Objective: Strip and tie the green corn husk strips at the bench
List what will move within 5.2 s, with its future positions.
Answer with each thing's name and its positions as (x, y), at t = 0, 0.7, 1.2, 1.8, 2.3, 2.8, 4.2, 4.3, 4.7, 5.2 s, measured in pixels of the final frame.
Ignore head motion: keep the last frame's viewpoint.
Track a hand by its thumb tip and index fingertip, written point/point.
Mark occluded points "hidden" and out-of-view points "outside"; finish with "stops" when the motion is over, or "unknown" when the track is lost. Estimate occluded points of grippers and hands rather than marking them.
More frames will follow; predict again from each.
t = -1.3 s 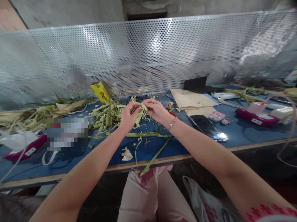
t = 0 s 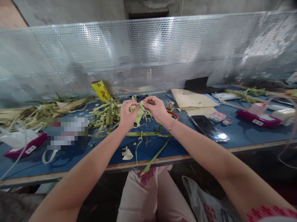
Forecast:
right hand: (143, 105)/(145, 102) (143, 104)/(144, 103) (143, 105)/(144, 102) (142, 106)/(144, 104) (141, 106)/(143, 104) (141, 107)/(143, 106) (142, 104)/(143, 100) (142, 104)/(143, 100) (145, 104)/(140, 104) (142, 106)/(138, 103)

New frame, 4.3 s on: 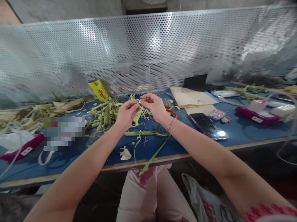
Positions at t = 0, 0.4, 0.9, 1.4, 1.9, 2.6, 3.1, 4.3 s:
left hand: (139, 105)/(137, 103) (139, 104)/(136, 104) (137, 104)/(135, 103) (138, 107)/(136, 102) (140, 107)/(137, 106) (140, 108)/(140, 109) (139, 107)/(139, 108) (139, 107)/(134, 105)
right hand: (140, 103)/(141, 99) (143, 103)/(137, 103) (139, 105)/(136, 102) (141, 103)/(141, 98) (139, 104)/(138, 99) (139, 106)/(137, 101) (139, 105)/(138, 101) (140, 103)/(140, 98)

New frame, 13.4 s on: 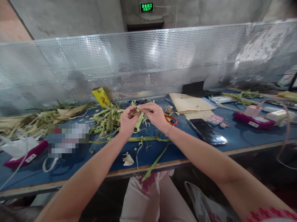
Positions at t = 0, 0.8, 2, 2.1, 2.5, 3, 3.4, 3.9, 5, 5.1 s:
left hand: (141, 113)/(138, 109) (135, 108)/(135, 112) (136, 109)/(136, 111) (136, 109)/(136, 110) (141, 111)/(141, 114) (142, 113)/(140, 116) (141, 117)/(138, 118) (135, 110)/(135, 110) (139, 110)/(137, 109) (140, 110)/(137, 111)

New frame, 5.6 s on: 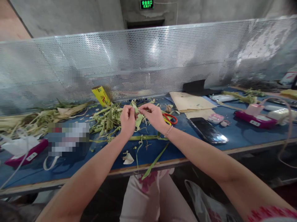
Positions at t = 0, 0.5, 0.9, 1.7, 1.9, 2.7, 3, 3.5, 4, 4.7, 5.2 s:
left hand: (134, 107)/(134, 112) (134, 106)/(133, 111) (137, 106)/(135, 111) (135, 110)/(135, 112) (133, 110)/(134, 113) (134, 112)/(135, 115) (133, 112)/(135, 116) (135, 113)/(136, 115) (132, 111)/(134, 113) (135, 113)/(137, 116) (132, 111)/(134, 112)

